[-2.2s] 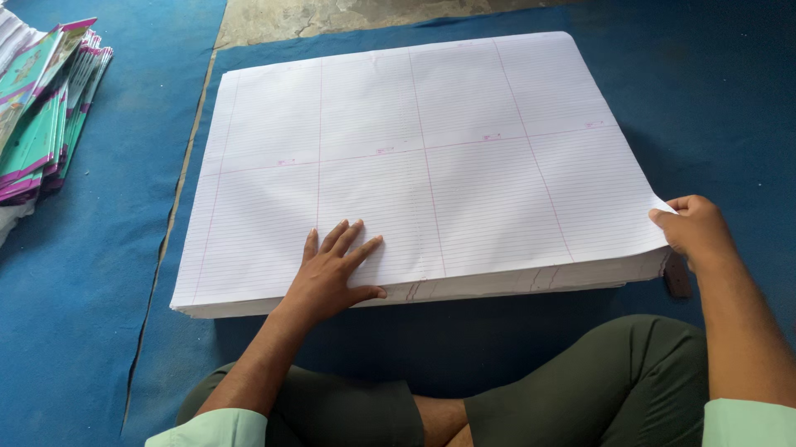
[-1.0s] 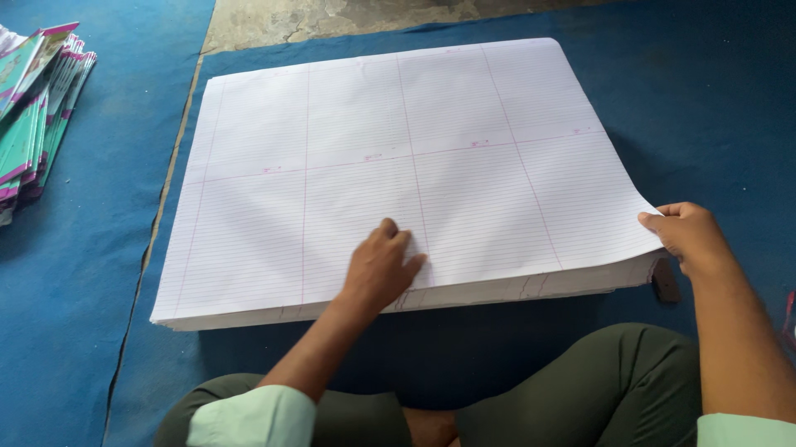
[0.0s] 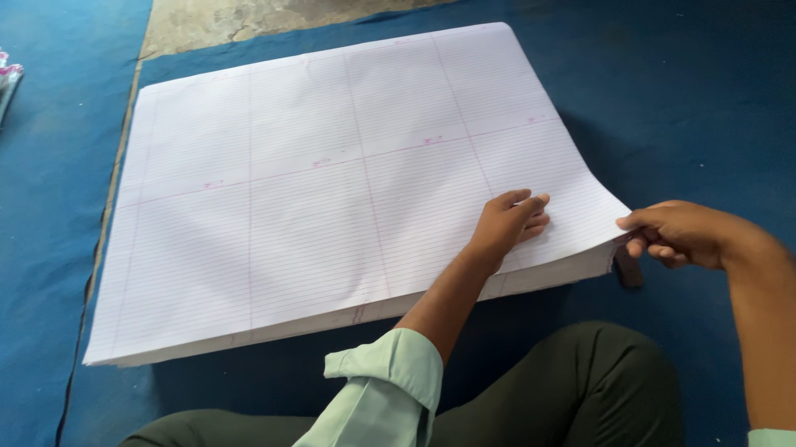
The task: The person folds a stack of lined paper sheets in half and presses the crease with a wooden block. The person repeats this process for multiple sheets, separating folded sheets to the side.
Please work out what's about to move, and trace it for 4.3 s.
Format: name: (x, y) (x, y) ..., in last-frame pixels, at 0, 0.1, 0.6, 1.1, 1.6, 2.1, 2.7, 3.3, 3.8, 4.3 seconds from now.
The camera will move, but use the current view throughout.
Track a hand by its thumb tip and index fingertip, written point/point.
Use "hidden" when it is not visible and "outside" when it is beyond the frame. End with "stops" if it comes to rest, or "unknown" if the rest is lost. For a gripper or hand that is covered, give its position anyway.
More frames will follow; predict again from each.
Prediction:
bundle of lined paper sheets: (338, 166) (341, 165) (352, 159) (356, 156) stops
left hand: (542, 197)/(526, 199) (549, 189)/(537, 194) (521, 154)/(522, 164) (493, 141)/(510, 150) (485, 129)/(505, 141) (474, 116)/(501, 126) (517, 107)/(511, 119) (548, 115)/(509, 118) (544, 120)/(512, 118) (540, 122)/(542, 129)
right hand: (624, 219)/(630, 243) (620, 223)/(630, 247) (582, 230)/(618, 246) (593, 250)/(621, 262) (596, 250)/(619, 258) (599, 248)/(621, 256) (596, 249)/(614, 257) stops

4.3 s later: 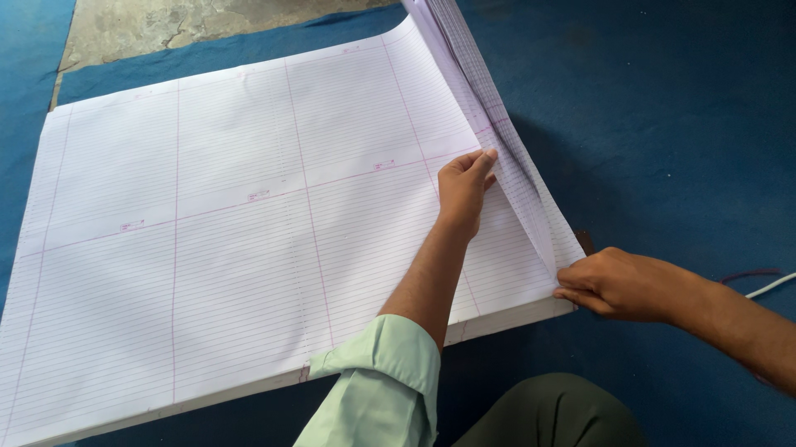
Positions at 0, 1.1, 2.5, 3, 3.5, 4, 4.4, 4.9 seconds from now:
left hand: (493, 150)/(498, 156) (496, 158)/(461, 135) (493, 160)/(471, 142) (495, 148)/(497, 149) (499, 156)/(496, 171) (494, 158)/(497, 143) (511, 151)/(497, 153) (506, 152)/(497, 152)

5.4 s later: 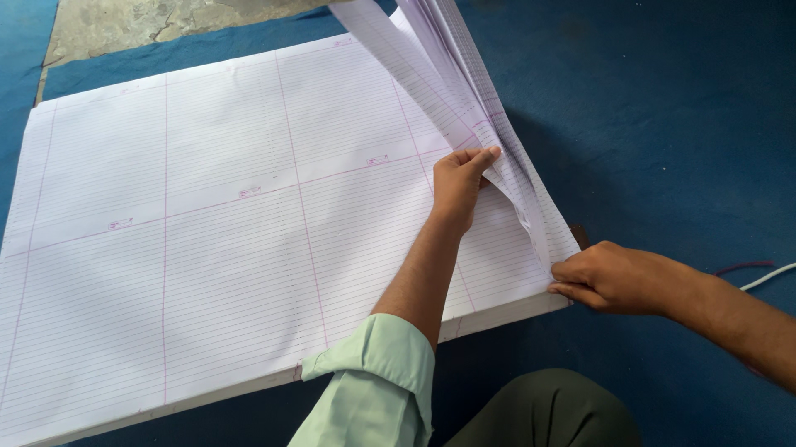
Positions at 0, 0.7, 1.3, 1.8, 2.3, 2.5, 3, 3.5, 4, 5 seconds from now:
left hand: (495, 149)/(498, 159) (492, 149)/(489, 163) (486, 157)/(488, 138) (506, 142)/(487, 140) (504, 146)/(487, 141) (503, 147)/(489, 140) (498, 149)/(497, 159) (501, 148)/(498, 162) (508, 146)/(499, 159) (501, 148)/(500, 155)

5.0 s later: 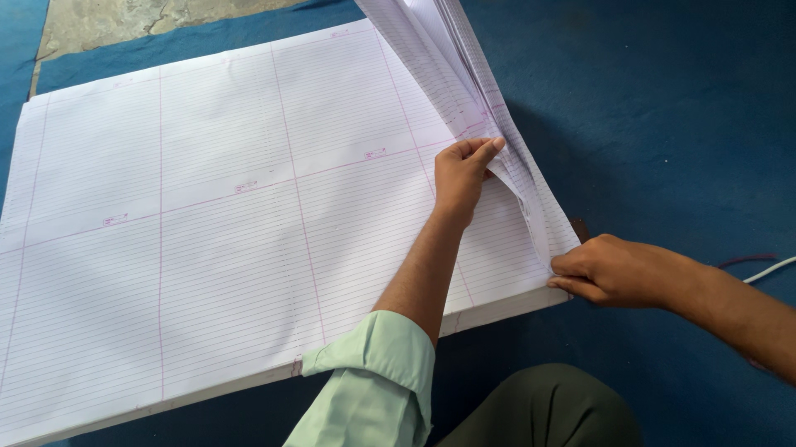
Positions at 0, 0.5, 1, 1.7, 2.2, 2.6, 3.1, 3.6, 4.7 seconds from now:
bundle of lined paper sheets: (274, 183) (273, 182) (274, 182) (276, 182) (275, 184) (275, 187) (276, 185) (276, 184) (232, 200)
left hand: (500, 141)/(499, 147) (495, 151)/(494, 133) (503, 138)/(502, 144) (497, 141)/(499, 150) (495, 141)/(496, 152) (495, 140)/(499, 153) (497, 137)/(498, 144) (490, 143)/(470, 121) (405, 125)/(399, 134)
right hand: (546, 288)/(570, 294) (552, 287)/(569, 294) (552, 288)/(570, 294) (550, 262)/(590, 264) (538, 158)/(521, 171) (538, 166)/(529, 178) (544, 142)/(533, 159) (539, 156)/(539, 165) (410, 166)/(423, 170)

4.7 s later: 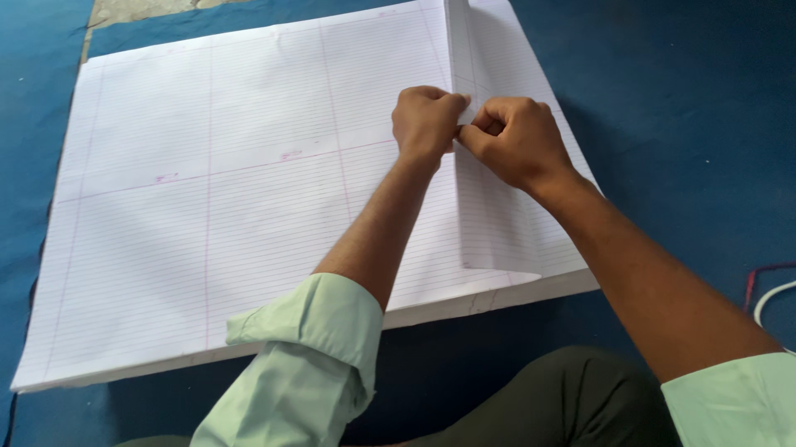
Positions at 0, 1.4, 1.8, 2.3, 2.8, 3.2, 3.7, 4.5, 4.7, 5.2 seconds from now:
bundle of lined paper sheets: (292, 161) (205, 192) (147, 204) (162, 207) (161, 209) (144, 206) (153, 204) (154, 196) (147, 192) (154, 189)
left hand: (464, 98)/(454, 109) (132, 209)/(129, 211) (61, 232)/(49, 232) (41, 228)/(33, 231) (46, 231)/(34, 232) (25, 234)/(19, 237) (30, 234)/(27, 229) (222, 218)/(212, 170) (243, 230)/(225, 169) (249, 223)/(247, 151)
right hand: (467, 138)/(479, 143) (277, 193)/(307, 143) (228, 214)/(257, 156) (233, 209)/(259, 154) (231, 192)/(257, 149) (232, 175)/(258, 135) (242, 190)/(256, 142) (247, 190)/(257, 158) (247, 188)/(255, 156) (255, 179)/(271, 150)

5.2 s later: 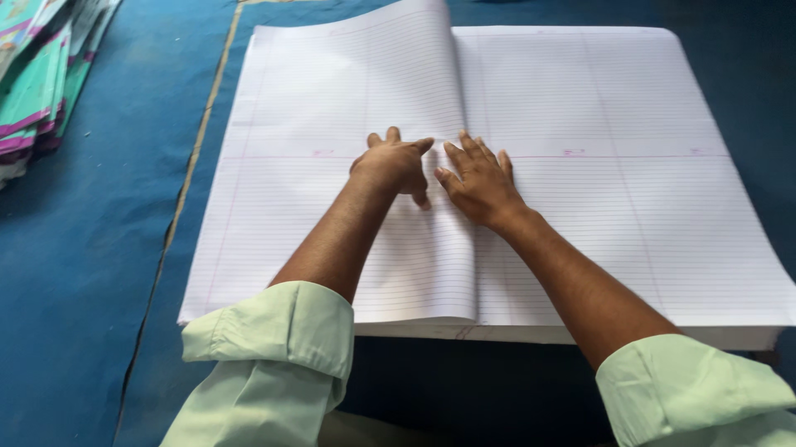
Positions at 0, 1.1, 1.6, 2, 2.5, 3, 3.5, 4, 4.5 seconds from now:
bundle of lined paper sheets: (342, 161) (371, 156) (381, 149) (380, 151) (373, 153) (367, 154) (362, 155) (356, 155) (353, 153)
dark brown wooden block: hidden (782, 345) (782, 345) (789, 341) outside (721, 154) (560, 168) (481, 218) (473, 163)
left hand: (427, 211)/(430, 141) (443, 206)/(453, 147) (445, 208)/(456, 149) (445, 208)/(456, 148) (443, 209)/(454, 146) (440, 208)/(449, 146) (434, 209)/(449, 152) (434, 209)/(445, 151) (431, 210)/(432, 148)
right hand: (437, 170)/(448, 144) (772, 191)/(766, 183) (778, 282)/(779, 262) (781, 294)/(785, 290) (787, 245)/outside (701, 162)/(706, 140) (556, 181)/(543, 152) (478, 230)/(460, 203) (475, 176)/(460, 151)

